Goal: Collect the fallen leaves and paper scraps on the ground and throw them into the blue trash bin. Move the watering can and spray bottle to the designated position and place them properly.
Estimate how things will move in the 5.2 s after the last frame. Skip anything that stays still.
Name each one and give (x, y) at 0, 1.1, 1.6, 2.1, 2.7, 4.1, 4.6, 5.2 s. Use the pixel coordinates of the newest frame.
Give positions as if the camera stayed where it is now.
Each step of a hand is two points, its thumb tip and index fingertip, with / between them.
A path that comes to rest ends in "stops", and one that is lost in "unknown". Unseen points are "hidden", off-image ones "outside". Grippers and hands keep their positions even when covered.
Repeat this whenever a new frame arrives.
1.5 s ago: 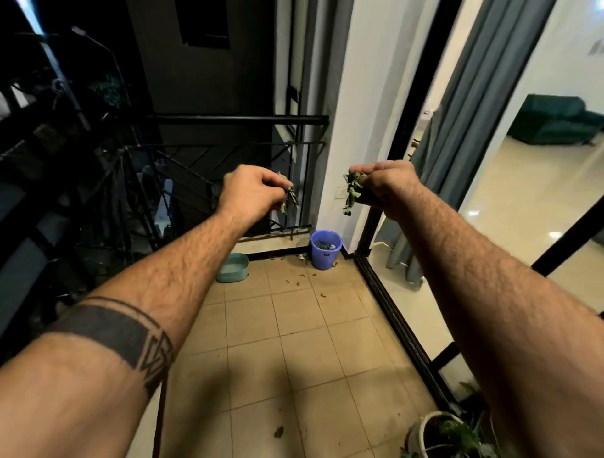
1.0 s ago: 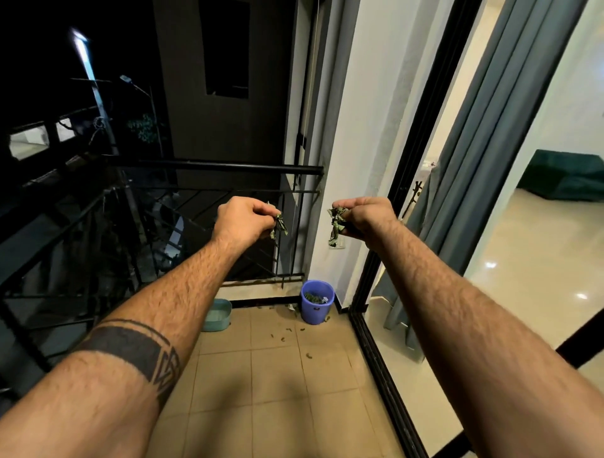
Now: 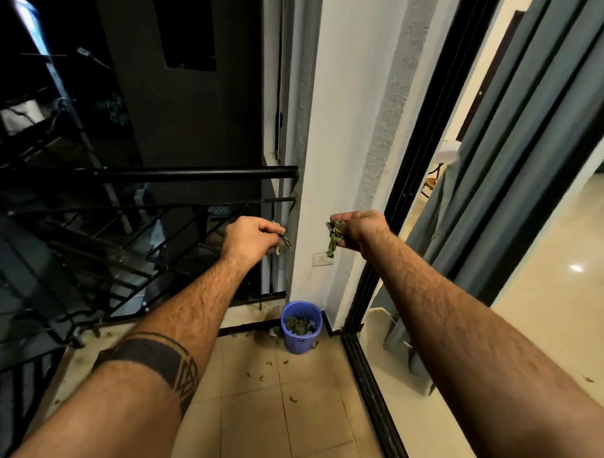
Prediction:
small bunch of leaves: (282, 242) (303, 236) (311, 262) (298, 307) hidden hidden hidden hidden
bunch of green leaves: (335, 236) (332, 230) (333, 256) (315, 301) hidden hidden hidden hidden
left hand: (279, 237)/(284, 230) (299, 235)/(303, 229) (308, 261)/(308, 257) (295, 307)/(297, 303) (298, 320)/(296, 310) (291, 184)/(259, 159) (257, 203)/(181, 178) unknown
right hand: (345, 228)/(332, 224) (333, 223)/(329, 221) (336, 253)/(331, 251) (316, 300)/(312, 297) (311, 318)/(306, 309) (304, 165)/(306, 156) (266, 174)/(248, 152) outside

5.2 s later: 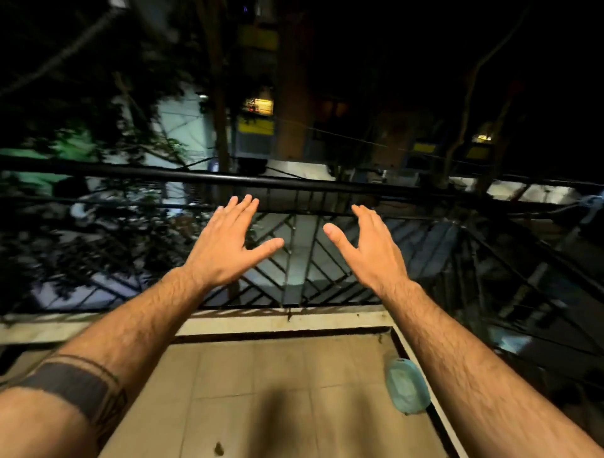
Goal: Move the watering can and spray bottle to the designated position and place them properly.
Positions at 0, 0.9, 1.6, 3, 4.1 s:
left hand: (269, 240)/(244, 197) outside outside outside outside
right hand: (320, 224)/(345, 202) (28, 222)/(32, 193) outside outside outside

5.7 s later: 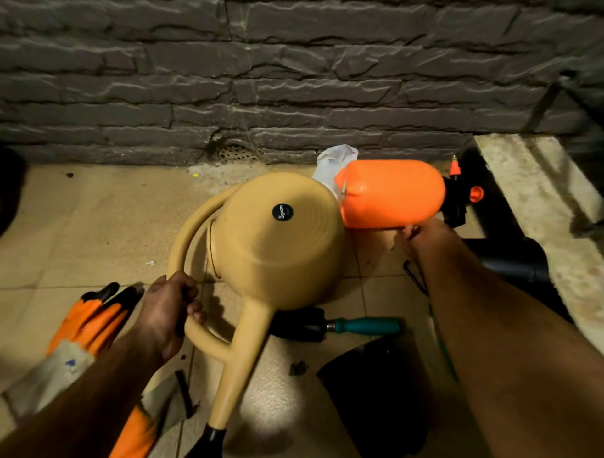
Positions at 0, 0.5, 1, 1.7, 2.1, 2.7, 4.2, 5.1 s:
yellow watering can: (276, 246) (261, 219) (241, 120) hidden hidden hidden hidden hidden
orange spray bottle: hidden (385, 179) (405, 169) hidden hidden hidden hidden hidden
left hand: (193, 280)/(193, 279) (193, 273)/(184, 278) (137, 189)/(128, 200) unknown

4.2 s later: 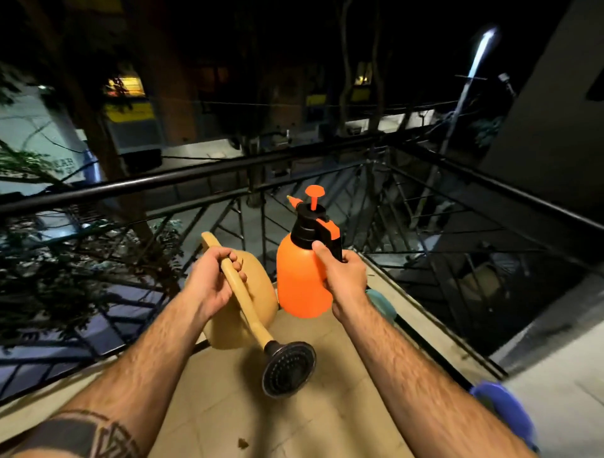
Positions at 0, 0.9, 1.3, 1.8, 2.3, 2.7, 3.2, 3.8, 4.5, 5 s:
yellow watering can: (241, 304) (329, 265) (332, 249) (330, 240) (324, 248) (324, 280) (324, 292) (320, 298) (326, 293) (324, 293)
orange spray bottle: (306, 266) (389, 234) (387, 217) (374, 209) (362, 236) (354, 265) (349, 292) (348, 298) (346, 301) (332, 309)
left hand: (231, 253)/(232, 258) (328, 229)/(331, 229) (332, 217)/(335, 217) (337, 215)/(335, 219) (325, 238)/(323, 237) (321, 269)/(321, 268) (320, 284)/(322, 283) (316, 286)/(317, 283) (322, 283)/(322, 273) (326, 317)/(320, 306)
right hand: (317, 241)/(325, 257) (401, 217)/(406, 229) (394, 203)/(401, 210) (382, 198)/(384, 206) (372, 231)/(373, 237) (363, 260)/(363, 264) (361, 286)/(361, 287) (359, 292)/(358, 294) (357, 296)/(357, 298) (342, 300)/(340, 301)

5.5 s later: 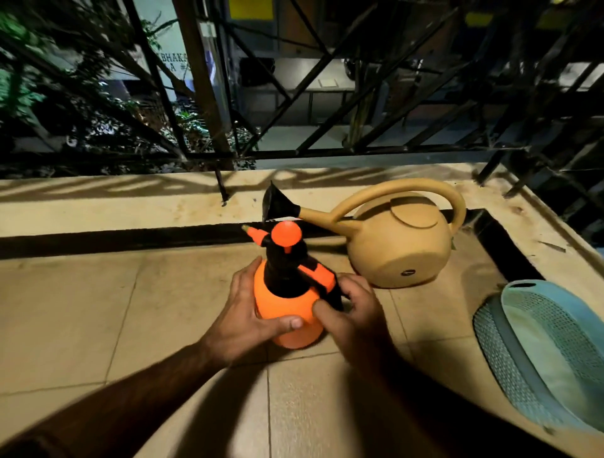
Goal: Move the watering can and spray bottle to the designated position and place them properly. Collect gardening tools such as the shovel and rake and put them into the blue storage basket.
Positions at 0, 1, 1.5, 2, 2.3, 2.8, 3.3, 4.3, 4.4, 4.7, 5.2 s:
orange spray bottle: (288, 297) (228, 295) (201, 264) (211, 240) (192, 244) (189, 245) (198, 238) stops
left hand: (294, 323)/(263, 258) (216, 297)/(201, 262) (187, 270)/(177, 236) (183, 238)/(182, 206) (158, 235)/(165, 204) (180, 280)/(154, 246) (211, 276)/(184, 244) (248, 232)/(224, 159) (237, 197)/(201, 108) unknown
right hand: (315, 305)/(315, 293) (266, 297)/(273, 284) (377, 263)/(396, 221) (383, 264)/(396, 216) (384, 264)/(396, 218) (387, 267)/(400, 220) (386, 265)/(401, 221) (328, 209)/(365, 172) (320, 177)/(368, 133) unknown

